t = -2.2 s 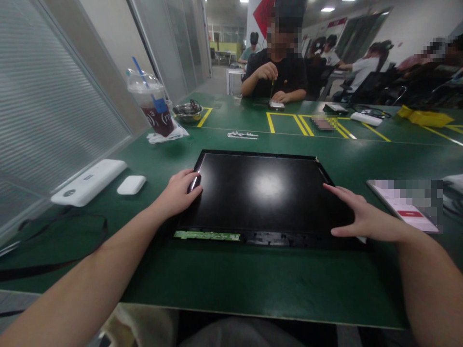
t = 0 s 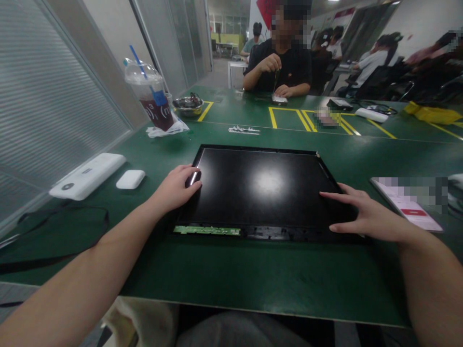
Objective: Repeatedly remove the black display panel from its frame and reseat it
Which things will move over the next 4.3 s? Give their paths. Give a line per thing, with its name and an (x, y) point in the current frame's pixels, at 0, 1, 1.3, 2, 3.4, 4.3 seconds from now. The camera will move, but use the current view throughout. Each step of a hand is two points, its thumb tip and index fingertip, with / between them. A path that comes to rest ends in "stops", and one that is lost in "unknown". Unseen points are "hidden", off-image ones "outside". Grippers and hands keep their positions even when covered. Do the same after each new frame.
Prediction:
left hand: (201, 182)/(200, 172) (192, 177)/(188, 170) unknown
right hand: (330, 224)/(320, 195) (338, 198)/(331, 183) (339, 197)/(328, 187) stops

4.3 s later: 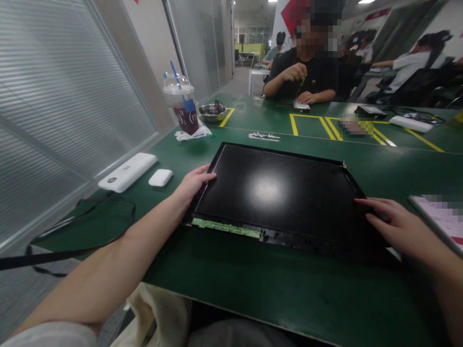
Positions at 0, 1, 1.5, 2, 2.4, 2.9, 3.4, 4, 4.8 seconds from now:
right hand: (365, 213)/(355, 203) (366, 213)/(355, 202) (365, 213)/(356, 203) (366, 212)/(357, 202) (380, 174)/(371, 168) (424, 166)/(428, 152) (355, 200)/(350, 192) (349, 201)/(344, 194) (361, 195)/(358, 194)

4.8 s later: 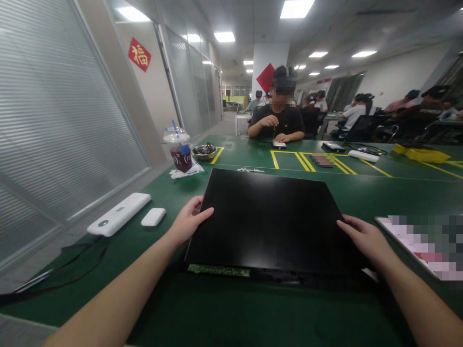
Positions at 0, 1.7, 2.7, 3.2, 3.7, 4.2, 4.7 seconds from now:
black display panel: (273, 220) (391, 208) (337, 201) (314, 198) (293, 184) (285, 193) (280, 194)
left hand: (216, 209)/(211, 202) (220, 211)/(218, 212) (221, 215)/(219, 213) (205, 196)/(212, 200) (208, 204)/(204, 190) (209, 206)/(197, 203) (207, 203)/(191, 204)
right hand: (336, 220)/(335, 220) (400, 227)/(412, 219) unknown

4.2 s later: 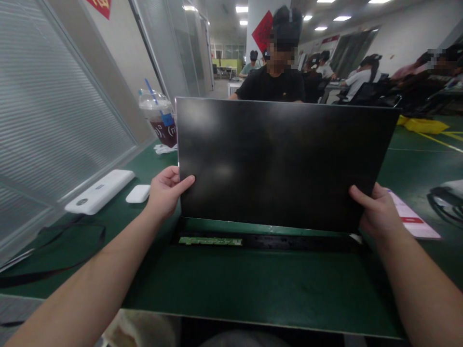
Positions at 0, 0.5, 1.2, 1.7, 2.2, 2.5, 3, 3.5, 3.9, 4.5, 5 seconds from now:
black display panel: (279, 164) (273, 165) (270, 182) (269, 185) stops
left hand: (196, 179)/(183, 177) (192, 177)/(175, 178) (207, 188)/(193, 175) (208, 188)/(195, 177) (209, 189)/(196, 177) (208, 189)/(196, 177) (208, 191)/(202, 176) (208, 193)/(200, 178) (210, 195)/(199, 178) stops
right hand: (345, 188)/(349, 179) (341, 189)/(344, 183) (331, 190)/(332, 183) (328, 191)/(332, 181) (326, 197)/(331, 181) (325, 197)/(328, 181) stops

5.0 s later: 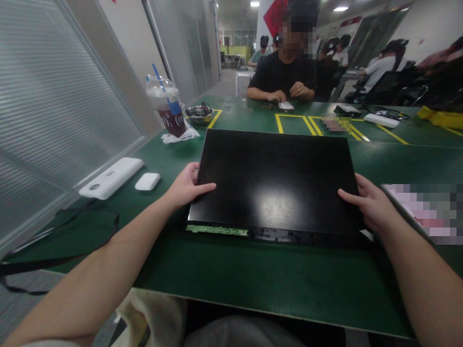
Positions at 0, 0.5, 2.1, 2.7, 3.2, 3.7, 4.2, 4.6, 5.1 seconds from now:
black display panel: (276, 179) (276, 179) (273, 186) (272, 189) (272, 190) (268, 192) (267, 192) (267, 192) (266, 186)
left hand: (218, 186)/(206, 169) (217, 185)/(206, 169) (217, 190)/(206, 178) (218, 191)/(207, 178) (217, 191)/(208, 179) (216, 191)/(208, 179) (208, 182)/(200, 170) (204, 181)/(204, 178) (201, 172)/(205, 163)
right hand: (334, 190)/(339, 173) (334, 190)/(339, 173) (328, 192)/(329, 185) (329, 192)/(332, 187) (337, 192)/(336, 182) (331, 195)/(328, 190) (329, 196)/(326, 184) stops

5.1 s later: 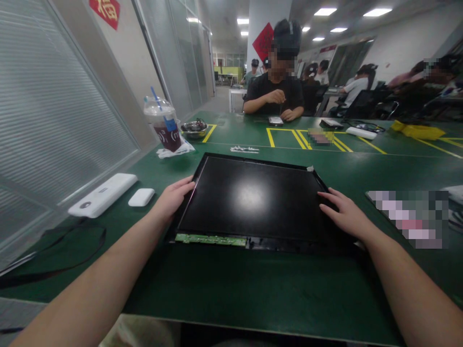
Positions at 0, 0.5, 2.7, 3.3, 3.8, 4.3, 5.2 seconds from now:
black display panel: (260, 198) (260, 198) (259, 189) (269, 185) (327, 182) (387, 180) (391, 186)
left hand: (197, 187)/(200, 178) (202, 185)/(203, 177) (187, 181)/(192, 165) (181, 168)/(197, 175) (215, 198)/(215, 196) (216, 202)/(218, 202) (214, 205)/(218, 203)
right hand: (320, 204)/(316, 195) (320, 203)/(316, 194) (338, 191)/(331, 185) (354, 190)/(347, 192) unknown

